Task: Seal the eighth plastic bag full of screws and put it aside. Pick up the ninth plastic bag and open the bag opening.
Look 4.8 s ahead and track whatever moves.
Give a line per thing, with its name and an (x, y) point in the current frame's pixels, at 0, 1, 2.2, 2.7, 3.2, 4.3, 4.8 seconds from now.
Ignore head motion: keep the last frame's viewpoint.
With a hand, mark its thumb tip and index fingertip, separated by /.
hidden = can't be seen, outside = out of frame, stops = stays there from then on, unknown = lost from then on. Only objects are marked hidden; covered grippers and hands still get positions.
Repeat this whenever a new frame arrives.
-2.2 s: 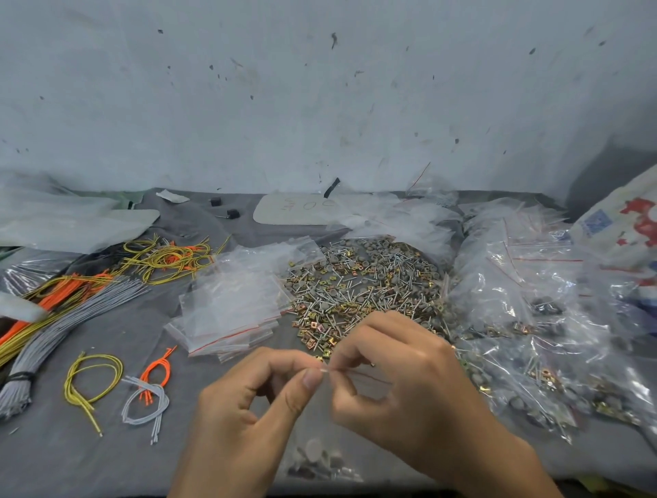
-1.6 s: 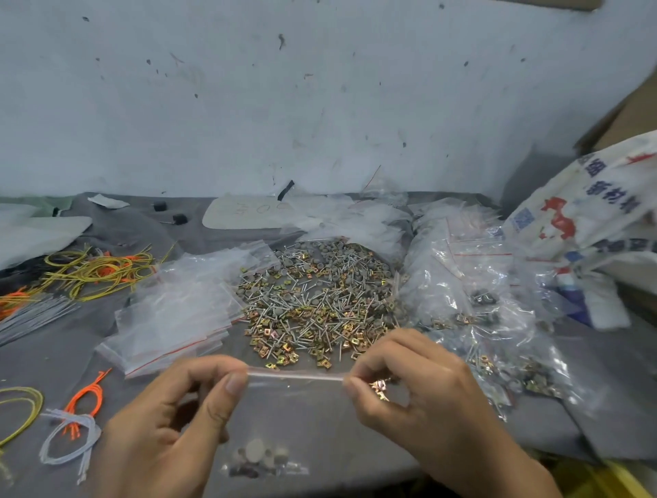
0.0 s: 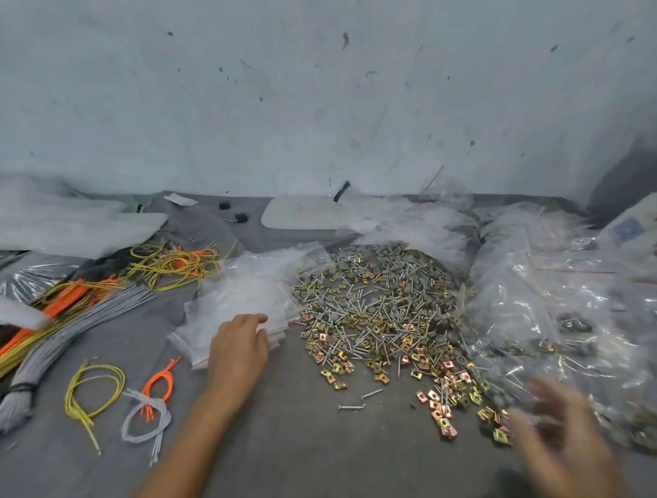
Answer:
clear plastic zip bag: (234, 313) (256, 316) (321, 370) (311, 357) (266, 369) (266, 378) (265, 379)
left hand: (261, 332)/(264, 319) (291, 333)/(292, 336) (333, 409)/(327, 385) (315, 377)/(313, 370) (301, 394)/(311, 363) (310, 389)/(311, 386) (307, 391)/(310, 378)
right hand: (496, 403)/(515, 371) (354, 423)/(358, 393) (321, 383)/(332, 391) (325, 376)/(314, 373) (297, 384)/(280, 362) (365, 332)/(359, 330) (381, 333)/(377, 340)

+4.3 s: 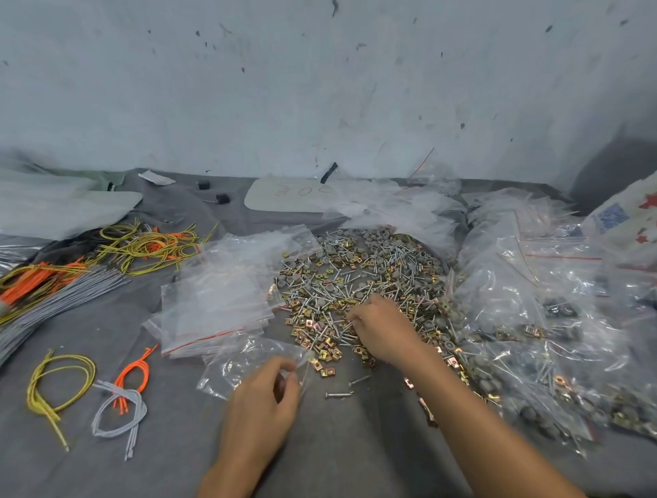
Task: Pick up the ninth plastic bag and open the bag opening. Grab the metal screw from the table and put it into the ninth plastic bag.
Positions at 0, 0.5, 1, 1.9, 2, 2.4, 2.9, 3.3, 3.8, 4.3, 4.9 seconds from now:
clear plastic zip bag: (249, 367) (250, 367) (246, 375) (256, 373) (256, 373) (254, 373) (253, 375) (254, 377) (255, 377) stops
left hand: (296, 377)/(297, 374) (293, 379)/(296, 366) (288, 379)/(295, 365) (283, 390)/(291, 368) (283, 386)/(291, 367) (293, 383)/(293, 358) (290, 383)/(296, 366) (288, 387)/(298, 371) (289, 390)/(300, 371) (291, 390)/(301, 370) (291, 386)/(301, 365)
right hand: (354, 318)/(347, 316) (370, 319)/(366, 326) (300, 373)/(294, 364) (350, 340)/(349, 342) (346, 337)/(348, 335) (363, 328)/(361, 329) (297, 388)/(288, 377) (340, 395)/(345, 394) (340, 392)/(346, 394) (337, 396)/(343, 394) (359, 370)/(355, 370)

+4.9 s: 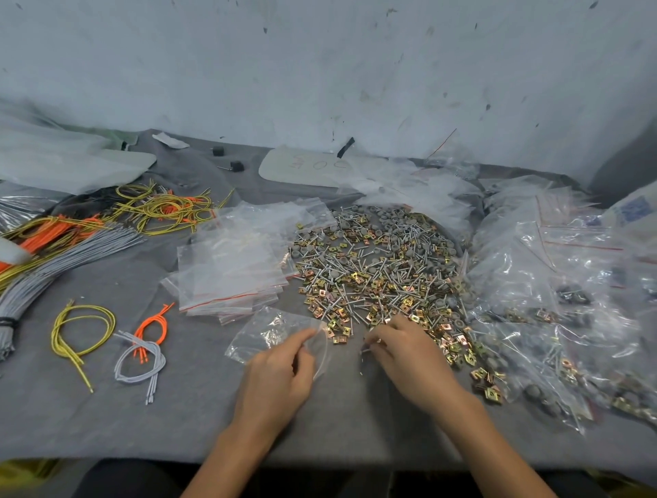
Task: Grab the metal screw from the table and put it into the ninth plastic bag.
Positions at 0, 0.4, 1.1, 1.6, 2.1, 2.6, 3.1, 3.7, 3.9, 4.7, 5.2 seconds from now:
silver metal screw: (361, 359) (353, 345) hidden hidden hidden hidden hidden hidden hidden hidden hidden
right hand: (371, 340)/(366, 340) (360, 347)/(361, 356) (340, 330)/(332, 315) (364, 311)/(365, 314) (347, 337)/(353, 343) (326, 345)/(320, 336) (355, 328)/(367, 332) (317, 349)/(324, 354) (309, 350)/(313, 356) (374, 297)/(374, 312) (359, 329)/(345, 314)

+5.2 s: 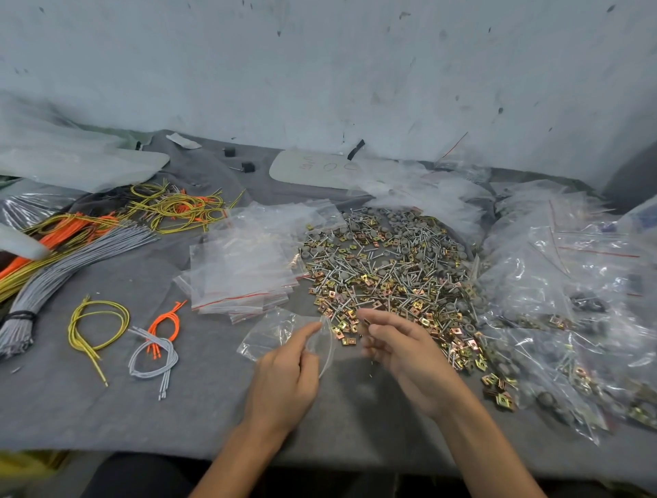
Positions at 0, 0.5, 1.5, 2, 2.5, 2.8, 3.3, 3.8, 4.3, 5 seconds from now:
brass square clip nut: hidden hidden (401, 348) (379, 353) (384, 345) (365, 341) hidden hidden hidden hidden
right hand: (370, 330)/(356, 315) (357, 347)/(349, 335) (316, 349)/(314, 341) (385, 354)/(381, 349) (381, 351)/(386, 347) (374, 340)/(367, 325) (321, 350)/(316, 342) (387, 338)/(382, 335) (382, 326)/(382, 336) (377, 323)/(375, 321)

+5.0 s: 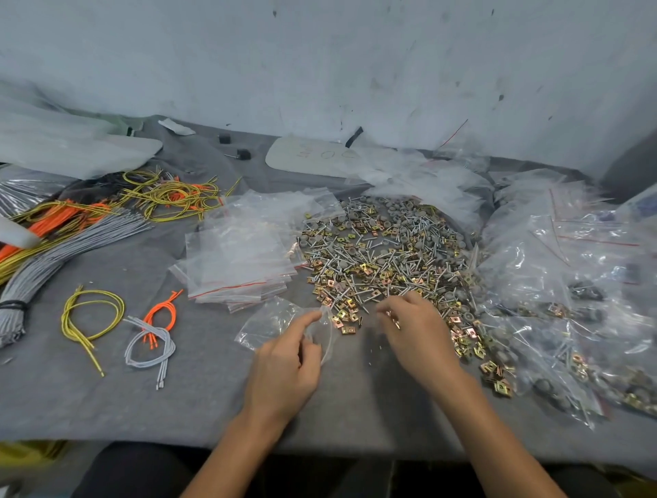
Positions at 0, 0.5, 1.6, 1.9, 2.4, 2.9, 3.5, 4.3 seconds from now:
clear plastic zip bag: (282, 327) (281, 327) (292, 330) (294, 333) (285, 328) stops
left hand: (310, 340)/(320, 306) (309, 340)/(320, 307) (340, 375)/(352, 336) (334, 389)/(340, 367) (327, 338)/(329, 321) (320, 339)/(328, 317) (312, 343)/(325, 319) (310, 340)/(322, 318)
right hand: (377, 313)/(374, 310) (387, 311)/(382, 314) (345, 366)/(336, 365) (347, 376)/(329, 370) (353, 367)/(327, 340) (353, 360)/(339, 352) (420, 233)/(414, 234) (419, 241)/(416, 245)

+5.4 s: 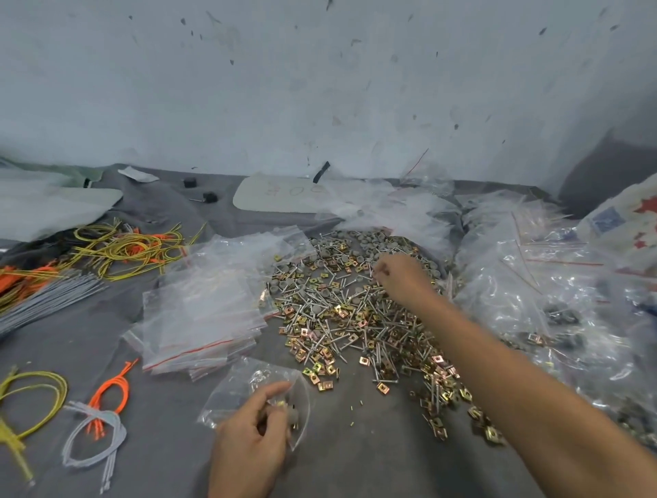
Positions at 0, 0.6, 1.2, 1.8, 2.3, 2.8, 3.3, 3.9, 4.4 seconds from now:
clear plastic zip bag: (255, 396) (252, 396) (249, 397) (253, 398) (252, 399) (251, 401) (251, 399) (249, 400) (241, 400)
right hand: (380, 273)/(376, 277) (359, 275)/(358, 278) (291, 408)/(287, 392) (328, 290)/(322, 290) (309, 396)/(309, 393) (340, 313)/(336, 319) (356, 285)/(365, 296) (304, 406)/(306, 407) (283, 410)/(278, 393)

